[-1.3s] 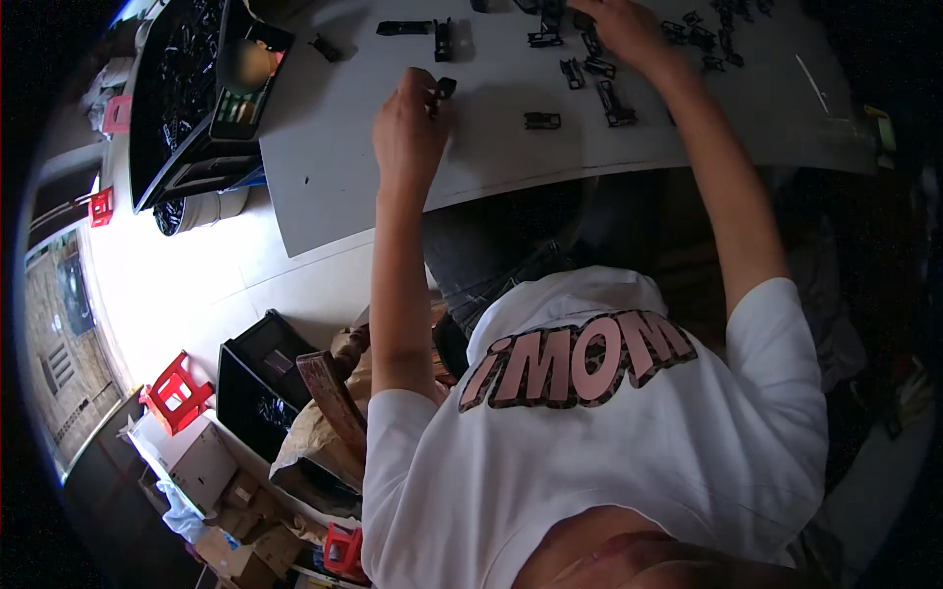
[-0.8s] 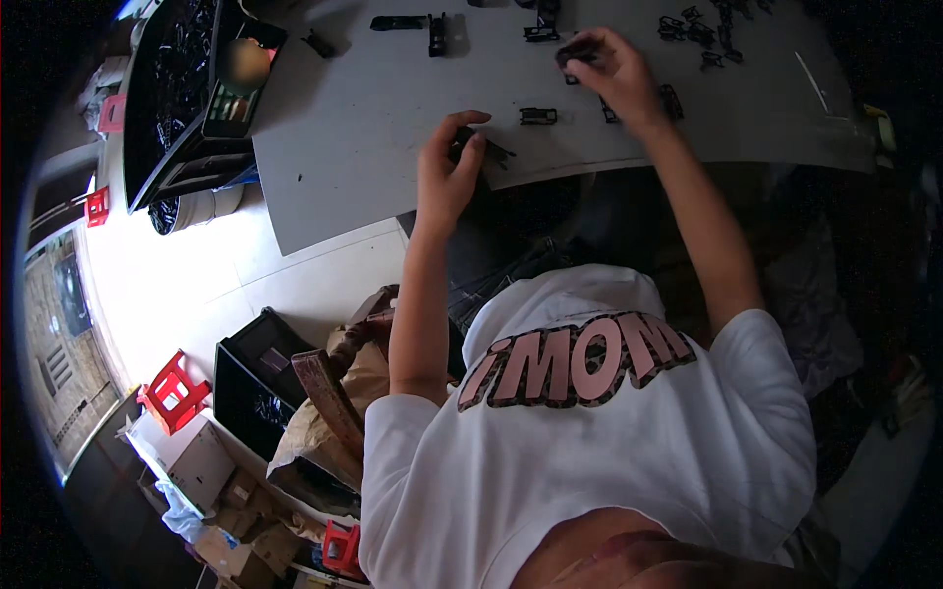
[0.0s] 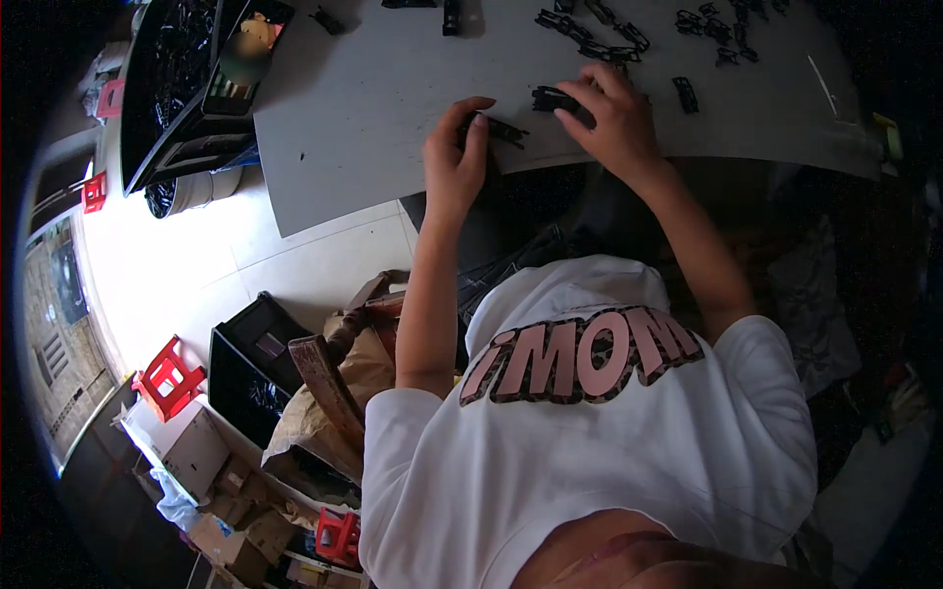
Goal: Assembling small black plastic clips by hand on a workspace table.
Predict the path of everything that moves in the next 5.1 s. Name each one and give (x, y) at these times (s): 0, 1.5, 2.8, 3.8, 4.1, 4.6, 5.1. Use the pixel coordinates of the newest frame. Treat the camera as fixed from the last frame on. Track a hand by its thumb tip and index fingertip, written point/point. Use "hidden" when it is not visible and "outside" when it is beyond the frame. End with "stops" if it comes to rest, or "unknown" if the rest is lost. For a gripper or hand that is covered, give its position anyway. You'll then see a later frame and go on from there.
long black plastic clip body: (451, 16) (451, 16) (451, 16) (538, 138) (572, 147) (539, 137) (528, 132)
small black slotted clip piece: hidden (636, 96) (626, 106) (582, 105) (582, 105) (589, 102) (554, 134)
small black slotted clip piece: hidden hidden hidden (625, 35) (624, 105) (606, 112) (567, 140)
left hand: (482, 117)/(489, 103) (507, 119)/(512, 105) (488, 86)/(491, 70) (522, 113)/(530, 106) (562, 126)/(564, 122) (532, 133)/(528, 128) (531, 144)/(530, 121)
right hand: (563, 110)/(565, 86) (536, 138)/(526, 114) (617, 125)/(632, 86) (613, 39)/(633, 42) (612, 104)/(629, 96) (597, 113)/(601, 91) (558, 145)/(553, 119)

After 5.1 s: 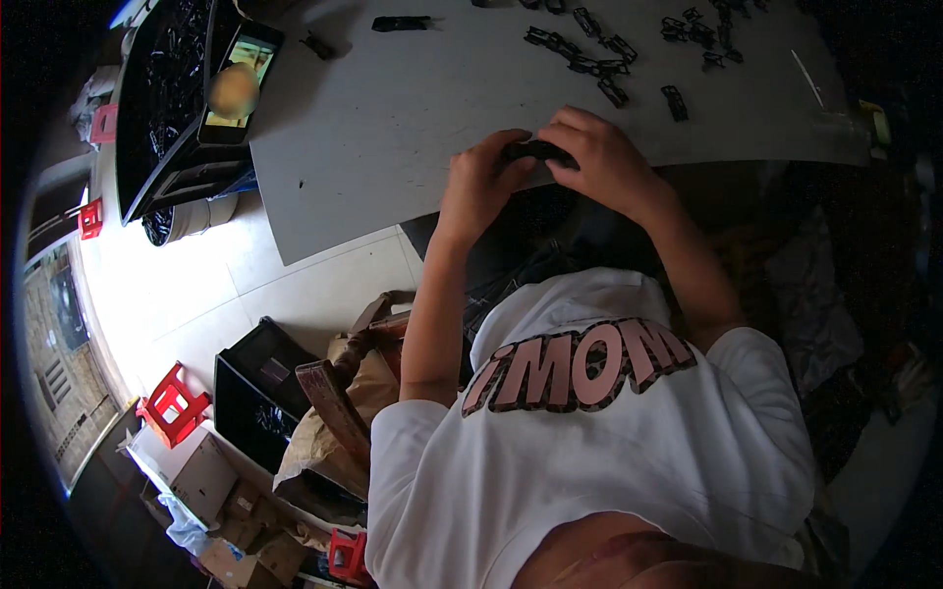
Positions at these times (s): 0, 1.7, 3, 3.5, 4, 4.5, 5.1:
long black plastic clip body: (523, 150) (396, 81) hidden hidden hidden hidden hidden
long black plastic clip body: (401, 24) (401, 24) (500, 134) (494, 132) (509, 139) (502, 143) (400, 107)
small black slotted clip piece: (613, 93) (576, 97) (551, 93) (528, 125) hidden hidden hidden
small black slotted clip piece: hidden hidden (571, 93) (547, 122) hidden hidden hidden
left hand: (526, 161)/(524, 139) (409, 66)/(406, 52) (502, 144)/(498, 120) (503, 141)/(501, 117) (507, 145)/(507, 118) (499, 147)/(506, 122) (421, 99)/(419, 85)
right hand: (553, 161)/(546, 136) (599, 110)/(594, 81) (571, 104)/(579, 82) (544, 130)/(539, 104) (527, 149)/(539, 133) (521, 160)/(526, 146) (599, 101)/(598, 91)

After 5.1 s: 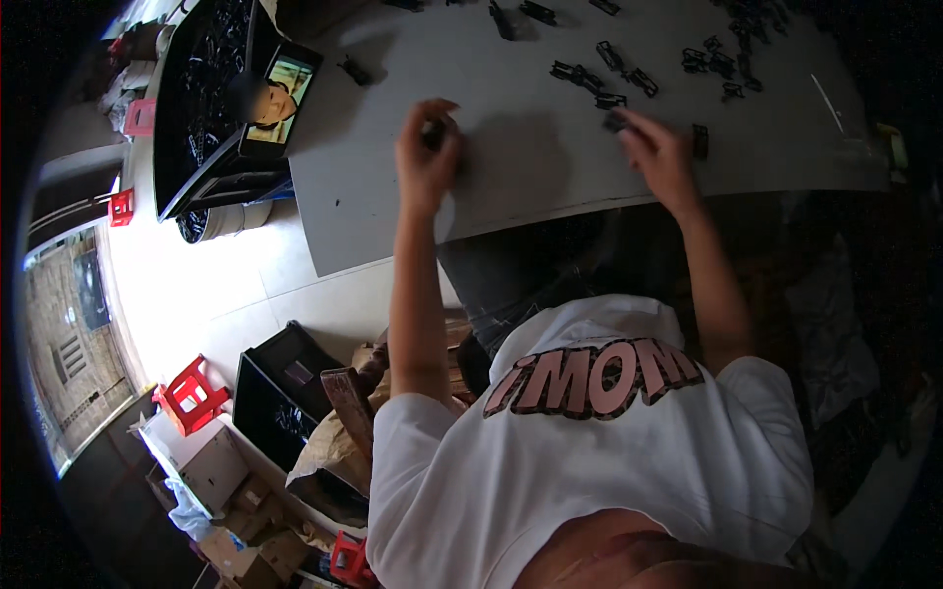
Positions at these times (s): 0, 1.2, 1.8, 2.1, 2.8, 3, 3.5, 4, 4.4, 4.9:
long black plastic clip body: (355, 71) (413, 106) (501, 180) (504, 180) (503, 180) (500, 183) hidden hidden hidden hidden
small black slotted clip piece: (616, 121) (563, 130) (558, 130) (554, 128) (527, 174) hidden hidden hidden hidden hidden
small black slotted clip piece: (610, 100) (613, 130) (578, 135) (567, 136) (543, 177) hidden hidden hidden hidden hidden
small black slotted clip piece: (700, 141) (700, 141) (700, 141) (700, 141) (700, 141) (700, 141) (700, 141) (674, 74) (666, 79) (666, 79)
bunch of black clip pieces: hidden (716, 64) (716, 64) (716, 64) (716, 64) (716, 64) (716, 64) (716, 64) (695, 53) (674, 66)
left hand: (452, 128)/(450, 114) (414, 113)/(404, 97) (504, 189)/(504, 171) (509, 192)/(507, 168) (510, 186)/(508, 169) (512, 185)/(509, 163) (552, 230)/(555, 210) (546, 205)/(558, 195) (542, 137)/(546, 133) (546, 131)/(549, 125)
right hand: (620, 132)/(620, 122) (616, 117)/(617, 108) (586, 146)/(580, 121) (565, 141)/(562, 118) (541, 187)/(532, 167) (530, 196)/(525, 175) (602, 222)/(612, 202) (645, 101)/(662, 68) (682, 58)/(699, 39) (703, 14)/(713, 2)

